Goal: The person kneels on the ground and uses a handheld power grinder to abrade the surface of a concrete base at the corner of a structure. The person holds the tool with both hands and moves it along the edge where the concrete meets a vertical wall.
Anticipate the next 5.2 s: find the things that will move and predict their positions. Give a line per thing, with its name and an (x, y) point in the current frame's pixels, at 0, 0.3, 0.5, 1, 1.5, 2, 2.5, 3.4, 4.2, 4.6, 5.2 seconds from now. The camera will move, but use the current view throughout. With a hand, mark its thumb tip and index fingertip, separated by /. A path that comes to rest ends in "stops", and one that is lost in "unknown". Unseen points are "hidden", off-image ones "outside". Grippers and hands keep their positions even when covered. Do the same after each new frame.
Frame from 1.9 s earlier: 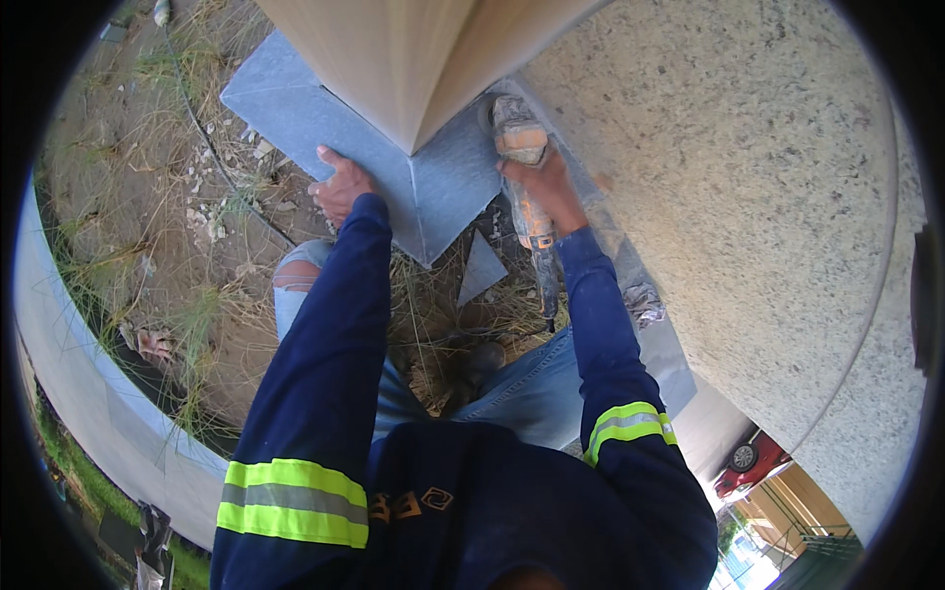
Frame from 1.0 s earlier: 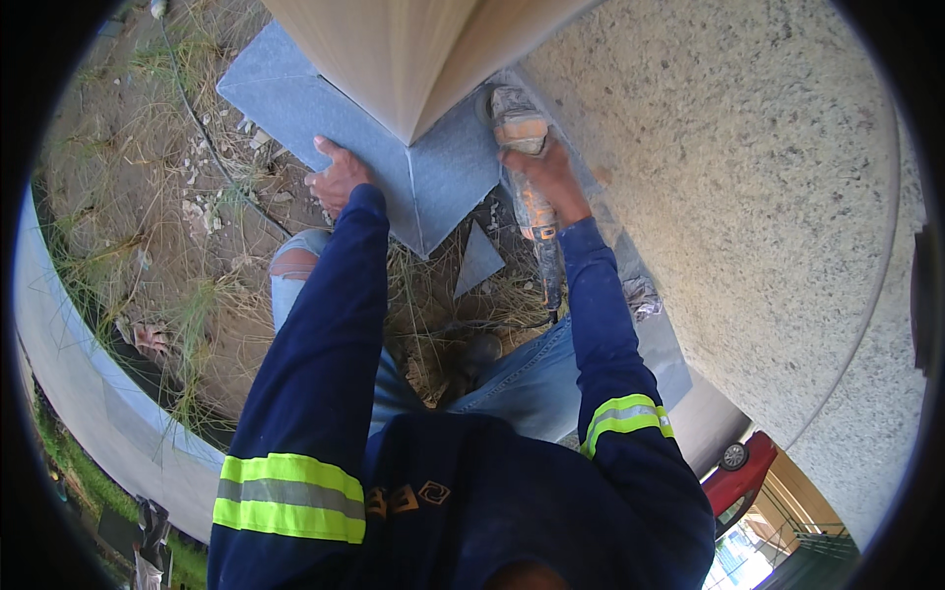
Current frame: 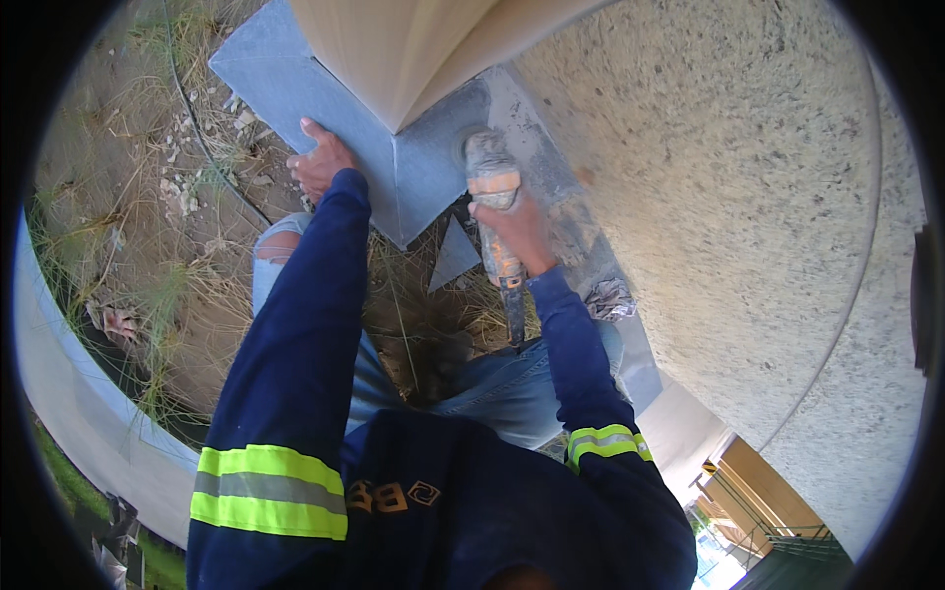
dusty orange angle grinder: (499, 229) (498, 241) (521, 228) (519, 219) (516, 213) (498, 231) (495, 234) (511, 211) (473, 239) (489, 271) (527, 307)
left hand: (307, 119)/(301, 165) (306, 118)/(299, 163) (306, 119)/(299, 164) (305, 118)/(297, 164) (306, 118)/(297, 164) (306, 118)/(296, 164) (305, 118)/(298, 163) (307, 119)/(302, 163) (388, 188)/(368, 188) (447, 205)/(438, 171) (486, 204)/(482, 152)
right hand: (473, 207)/(497, 181) (471, 217)/(496, 188) (496, 197)/(517, 176) (495, 188)/(517, 167) (492, 181)/(515, 161) (469, 206)/(494, 177) (468, 212)/(493, 181) (484, 182)/(507, 158) (454, 204)/(487, 188) (484, 234)/(512, 221) (533, 278)/(554, 266)

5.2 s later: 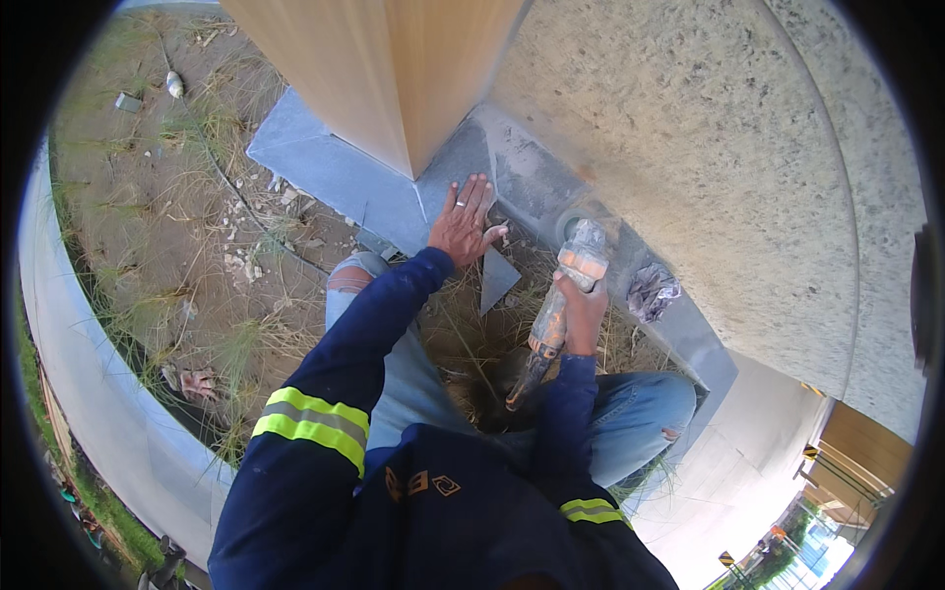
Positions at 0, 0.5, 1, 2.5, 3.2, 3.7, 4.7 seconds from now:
dusty orange angle grinder: (561, 302) (557, 300) (551, 301) (513, 252) (512, 253) (490, 269) (469, 264)
left hand: (504, 223)/(487, 179) (462, 218)/(428, 187) (506, 210)/(490, 166) (528, 294)/(517, 278) (527, 293)/(516, 275) (516, 307)/(503, 290) (501, 297)/(492, 280)
right hand: (559, 273)/(577, 259) (560, 270)/(578, 256) (551, 270)/(570, 253) (495, 221)/(516, 212) (497, 222)/(521, 209) (465, 245)/(491, 220) (436, 247)/(468, 217)

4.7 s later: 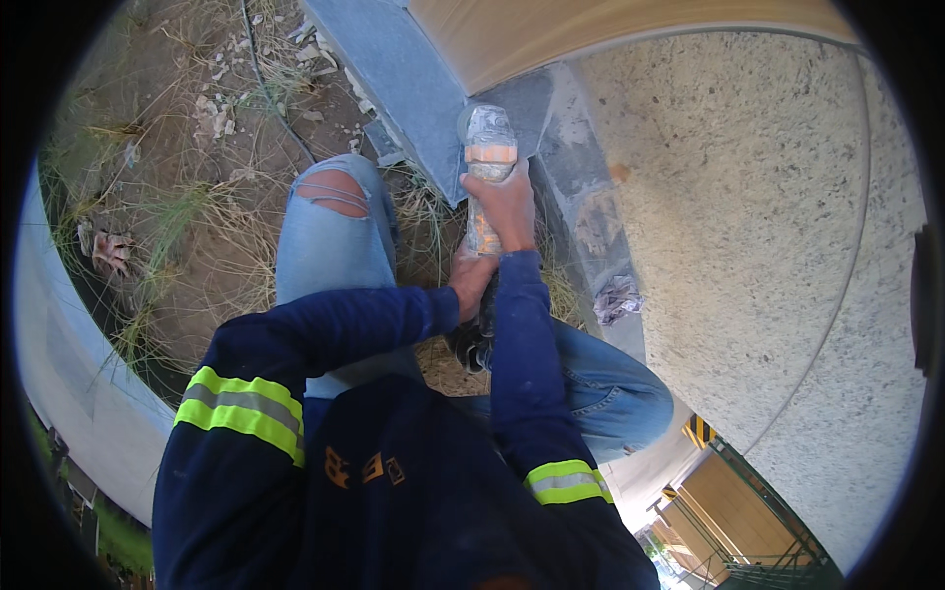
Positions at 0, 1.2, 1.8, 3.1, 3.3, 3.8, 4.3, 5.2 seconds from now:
dusty orange angle grinder: (487, 206) (478, 245) (484, 245) (528, 217) (531, 219) (529, 220) (524, 216) (539, 191)
left hand: (507, 253)/(498, 232) (492, 295)/(489, 285) (491, 292)/(491, 283) (524, 264)/(522, 258) (528, 268)/(527, 262) (523, 269)/(523, 258) (525, 263)/(522, 252) (545, 235)/(542, 225)
right hand: (467, 176)/(505, 161) (465, 217)/(501, 199) (468, 216)/(507, 200) (527, 182)/(550, 185) (535, 187)/(556, 189) (532, 187)/(553, 190) (525, 186)/(549, 188) (535, 167)/(549, 162)

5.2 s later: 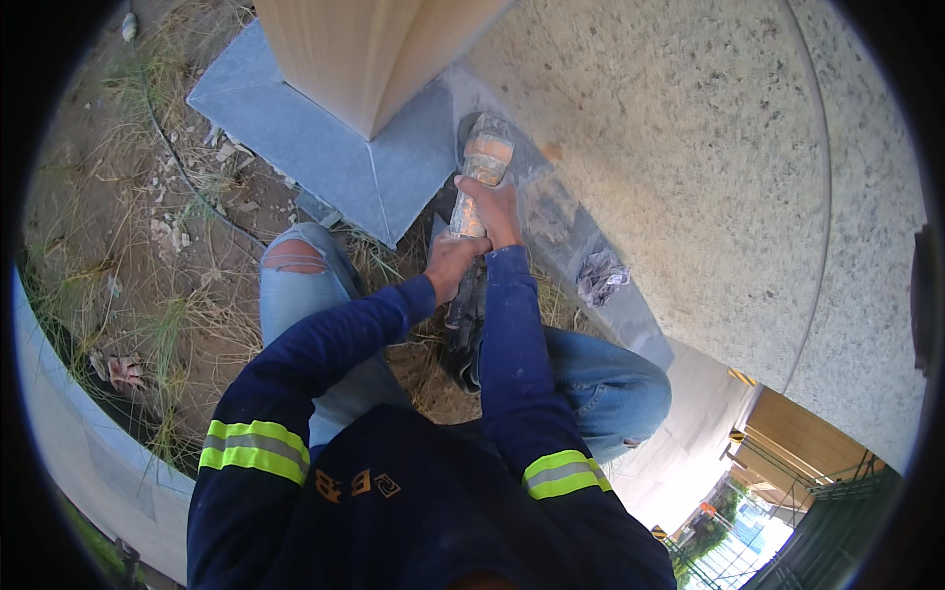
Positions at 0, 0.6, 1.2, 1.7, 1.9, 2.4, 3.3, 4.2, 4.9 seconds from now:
dusty orange angle grinder: (472, 202) (461, 169) (464, 164) (462, 163) (461, 157) (462, 154) (459, 153) (461, 153) (468, 158)
left hand: (490, 244)/(488, 233) (483, 203)/(481, 196) (487, 197)/(486, 193) (485, 196)/(484, 190) (485, 193)/(485, 188) (484, 186)/(485, 188) (484, 183)/(485, 183) (486, 185)/(485, 182) (492, 187)/(492, 185)
right hand: (458, 181)/(476, 169) (444, 143)/(455, 137) (447, 137)/(456, 131) (444, 134)/(454, 130) (443, 131)/(453, 128) (444, 130)/(454, 128) (441, 127)/(453, 126) (442, 125)/(455, 126) (450, 125)/(461, 126)

